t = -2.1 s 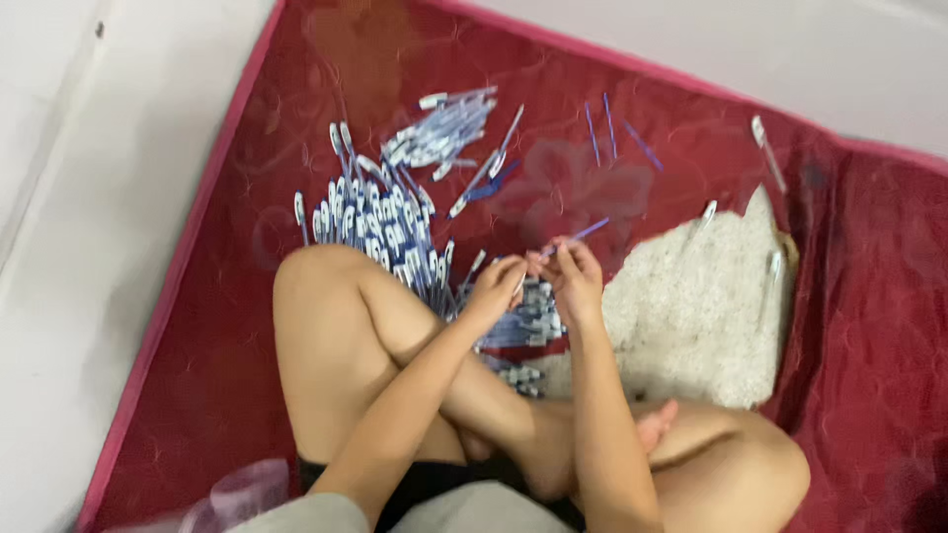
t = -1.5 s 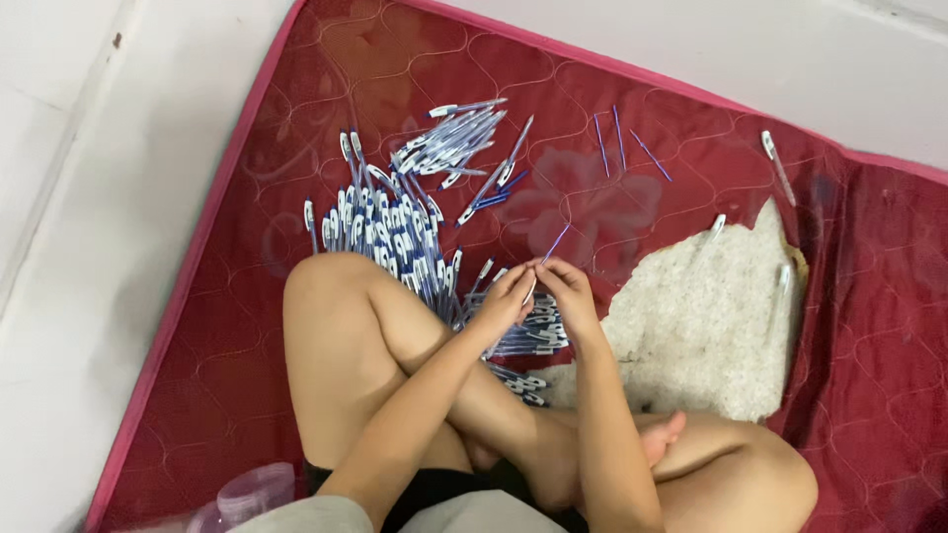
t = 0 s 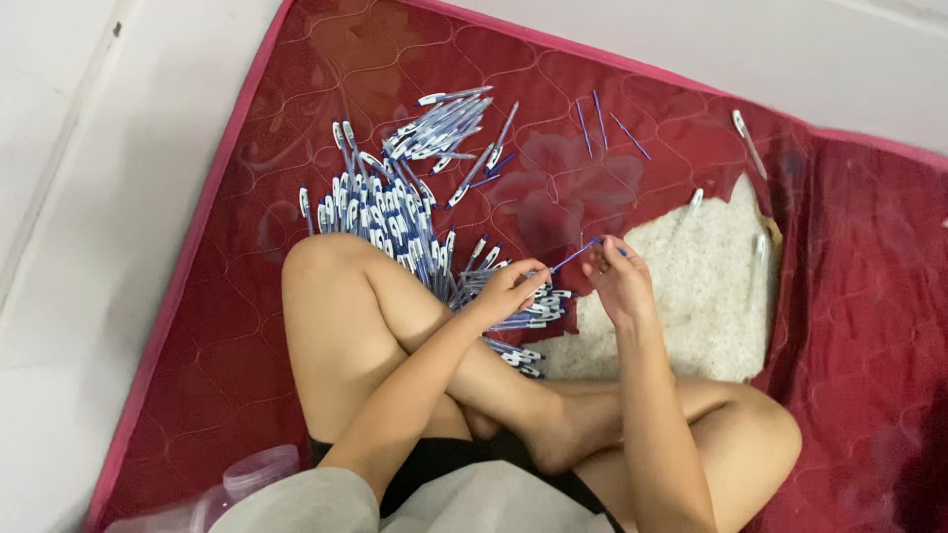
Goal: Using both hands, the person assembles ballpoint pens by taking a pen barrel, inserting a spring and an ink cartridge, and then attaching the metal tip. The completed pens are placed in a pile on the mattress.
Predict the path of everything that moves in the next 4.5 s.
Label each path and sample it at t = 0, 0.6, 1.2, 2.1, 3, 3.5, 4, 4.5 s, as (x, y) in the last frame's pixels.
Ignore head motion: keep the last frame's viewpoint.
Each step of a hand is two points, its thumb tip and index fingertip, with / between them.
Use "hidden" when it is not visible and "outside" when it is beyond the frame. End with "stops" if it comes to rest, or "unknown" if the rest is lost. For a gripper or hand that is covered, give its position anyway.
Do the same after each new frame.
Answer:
clear pen barrel with white clip: (758, 266) (758, 266) (758, 266) (758, 266) (758, 266) (615, 262) (500, 259) (520, 268)
left hand: (546, 271)/(550, 274) (551, 278)/(554, 277) (554, 279)/(560, 281) (551, 277)/(551, 265) (551, 275)/(531, 276) (542, 262)/(528, 275) (521, 242)/(524, 260) (545, 262)/(547, 261)
right hand: (608, 239)/(601, 237) (619, 235)/(613, 241) (611, 234)/(609, 244) (555, 262)/(552, 261) (665, 239)/(682, 232) (725, 280)/(740, 288) (590, 260)/(597, 243) (591, 247)/(598, 223)

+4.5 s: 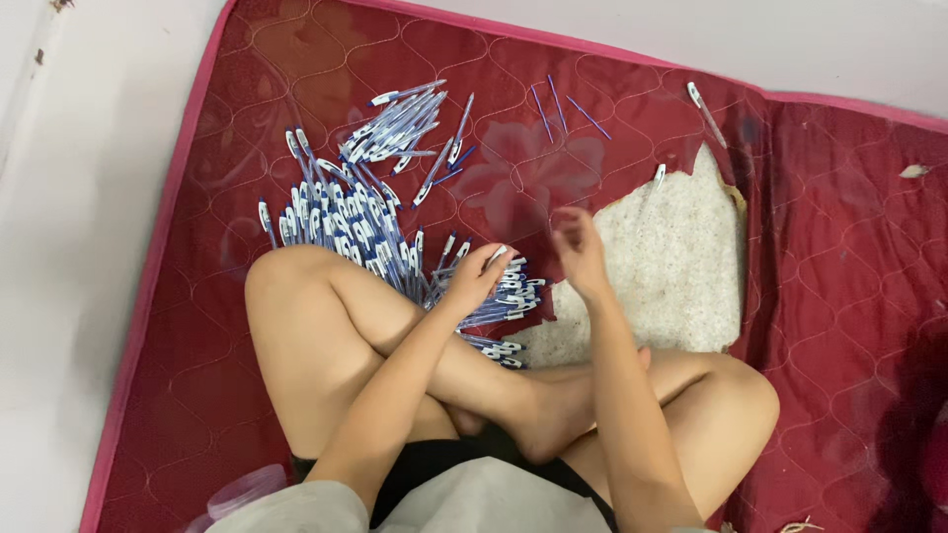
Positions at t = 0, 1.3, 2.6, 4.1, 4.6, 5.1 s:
clear pen barrel with white clip: (492, 261) (486, 254) (483, 259) (483, 258) (421, 244) (426, 236)
blue ink cartridge: (542, 114) (542, 114) (539, 112) (515, 209) (420, 182) (424, 183)
left hand: (510, 253)/(514, 252) (495, 233)/(500, 235) (497, 243)/(501, 243) (492, 237)/(497, 240) (415, 213)/(428, 223) (419, 209)/(426, 220)
right hand: (555, 233)/(560, 209) (516, 166)/(531, 122) (549, 138)/(560, 134) (497, 236)/(503, 233) (425, 219)/(416, 175) (439, 192)/(438, 172)

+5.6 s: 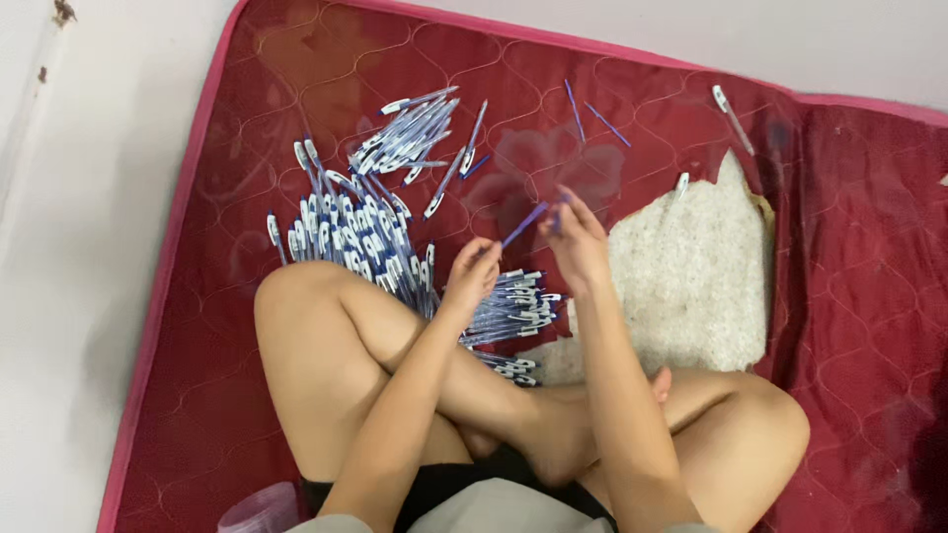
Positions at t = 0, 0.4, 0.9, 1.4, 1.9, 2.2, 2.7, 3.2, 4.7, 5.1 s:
clear pen barrel with white clip: (483, 261) (497, 278) (496, 278) (494, 274) (496, 275) (495, 275) (501, 283) (512, 292) (524, 290) (527, 283)
blue ink cartridge: (517, 231) (553, 256) (550, 257) (546, 253) (548, 251) (548, 254) (556, 269) (566, 278) hidden hidden
dark blue pen end piece: (536, 212) (599, 235) (599, 238) (599, 236) (590, 238) (582, 241) (593, 262) (596, 271) (560, 262) hidden
left hand: (500, 244)/(500, 253) (522, 267)/(518, 269) (519, 269)/(514, 273) (517, 264)/(513, 269) (516, 265)/(514, 269) (517, 264)/(514, 268) (526, 274)/(521, 277) (536, 287)/(532, 289) (539, 291)/(545, 285) (537, 295)/(535, 274)
right hand: (562, 205)/(560, 189) (607, 230)/(602, 219) (607, 236)/(602, 224) (603, 234)/(605, 224) (595, 238)/(580, 227) (588, 243)/(573, 233) (599, 265)/(584, 261) (600, 272)/(584, 268) (551, 262)/(557, 247) (546, 267)/(540, 259)

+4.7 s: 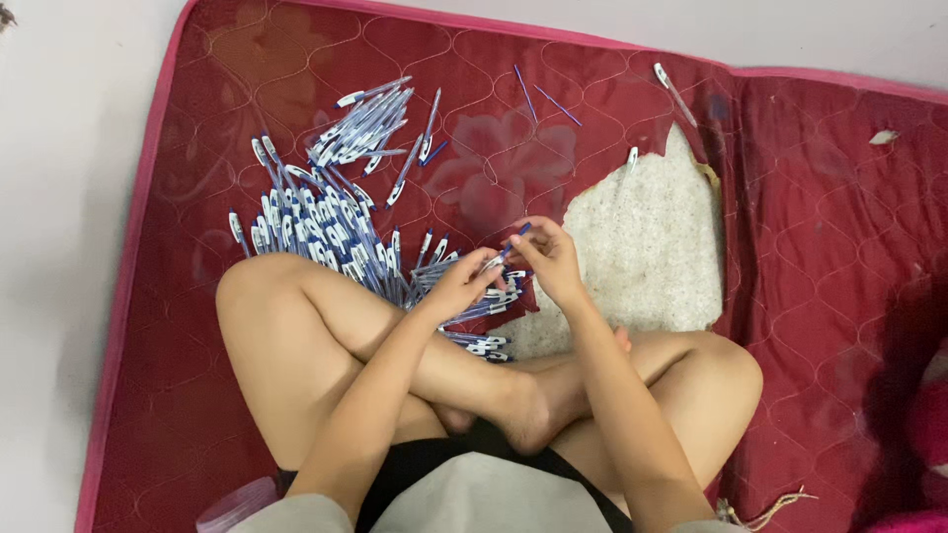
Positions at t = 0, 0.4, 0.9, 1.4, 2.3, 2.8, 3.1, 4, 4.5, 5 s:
clear pen barrel with white clip: (487, 266) (490, 261) (486, 266) (469, 257) hidden hidden hidden hidden hidden hidden
clear pen barrel with white clip: (627, 173) (627, 173) (627, 173) (627, 173) (541, 195) (437, 243) (446, 245) (443, 238) (447, 242) (452, 243)
blue ink cartridge: (526, 93) (526, 93) (526, 93) (526, 93) (526, 93) (526, 93) (526, 93) (526, 93) (526, 93) (507, 107)
left hand: (502, 266)/(507, 260) (501, 272)/(498, 252) (494, 271)/(498, 252) (481, 266)/(480, 256) (464, 232)/(459, 226) (438, 220)/(448, 211) (460, 227)/(471, 223) (459, 224)/(471, 227) (457, 225)/(466, 230) (466, 228)/(474, 234)
right hand: (510, 237)/(514, 221) (506, 242)/(501, 235) (503, 256)/(507, 254) (531, 238)/(536, 233) (549, 230)/(554, 206) (521, 216)/(524, 199) (502, 213)/(498, 197) (460, 230)/(455, 220) (508, 150)/(523, 115) (527, 137)/(525, 140)

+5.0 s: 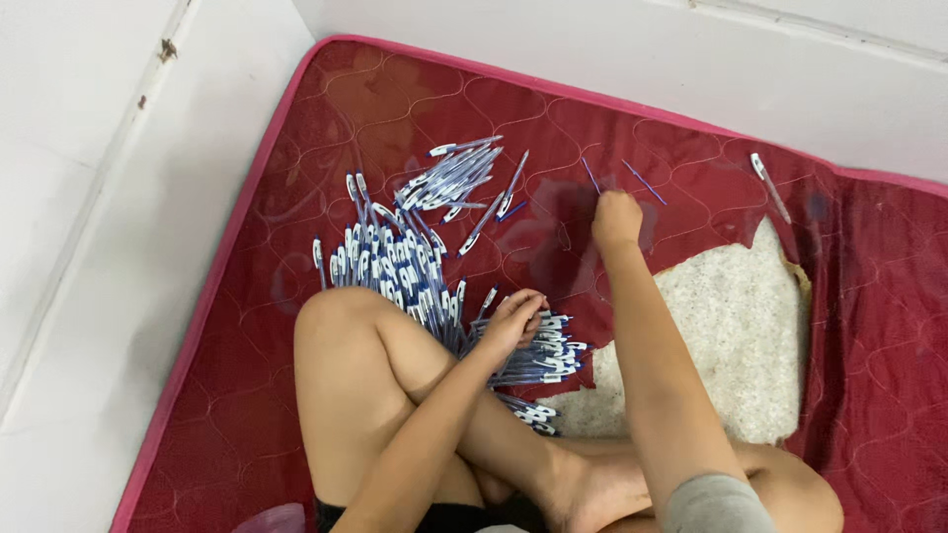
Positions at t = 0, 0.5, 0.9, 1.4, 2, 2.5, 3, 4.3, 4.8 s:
clear pen barrel with white clip: (526, 312) (529, 316) (534, 319) (537, 316) (541, 315) (540, 315) (536, 313) (491, 293) (497, 292)
blue ink cartridge: (592, 176) (599, 177) (624, 179) (621, 178) (637, 156) (722, 171) (587, 225) (504, 242) (520, 246)
blue ink cartridge: (644, 182) (636, 177) (663, 164) (657, 159) (657, 154) (735, 181) (758, 190) stops
dark blue pen end piece: (514, 212) (514, 212) (514, 212) (514, 212) (514, 212) (514, 212) (514, 212) (514, 212) (556, 241)
left hand: (538, 294)/(545, 302) (541, 301)/(548, 308) (541, 306)/(548, 310) (541, 307)/(547, 315) (543, 308)/(548, 314) (545, 309)/(550, 318) (541, 300)/(547, 304) (499, 267)/(504, 288) (510, 267)/(517, 289)
right hand: (609, 208)/(607, 210) (616, 198)/(628, 190) (645, 189)/(648, 189) (646, 195)/(645, 185) (661, 177)/(659, 170) (738, 196)/(748, 187) (578, 259)/(573, 263) (506, 274)/(499, 266) (527, 234)/(527, 234)

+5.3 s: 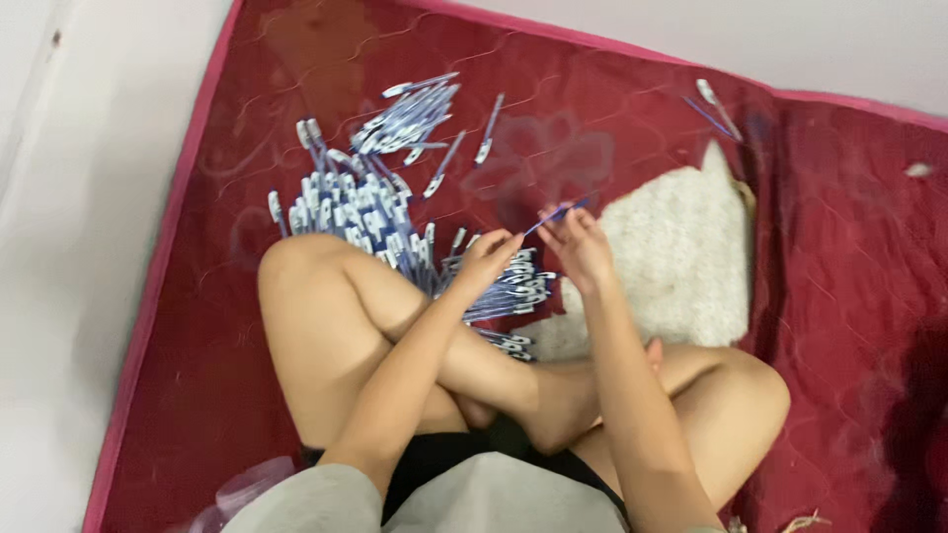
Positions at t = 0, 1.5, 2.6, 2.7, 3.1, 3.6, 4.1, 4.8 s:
clear pen barrel with white clip: (501, 247) (514, 267) (517, 269) (516, 271) (521, 267) hidden hidden hidden
dark blue pen end piece: (573, 207) (540, 245) hidden hidden hidden hidden hidden hidden
bunch of assembled blue pens: (511, 289) (511, 289) (511, 289) (511, 289) (511, 289) (511, 289) (527, 299) (376, 177)
left hand: (523, 234)/(519, 247) (534, 273)/(528, 265) (533, 284)/(526, 228) (535, 289)/(526, 228) (527, 286)/(526, 244) (507, 332)/(543, 253) (509, 328)/(528, 272) (386, 208)/(341, 165)
right hand: (572, 208)/(566, 209) (526, 250)/(533, 228) (520, 247)/(524, 272) (521, 250)/(527, 275) (538, 239)/(535, 260) (564, 275)/(576, 252) (608, 294)/(614, 276) (581, 285)/(583, 269)

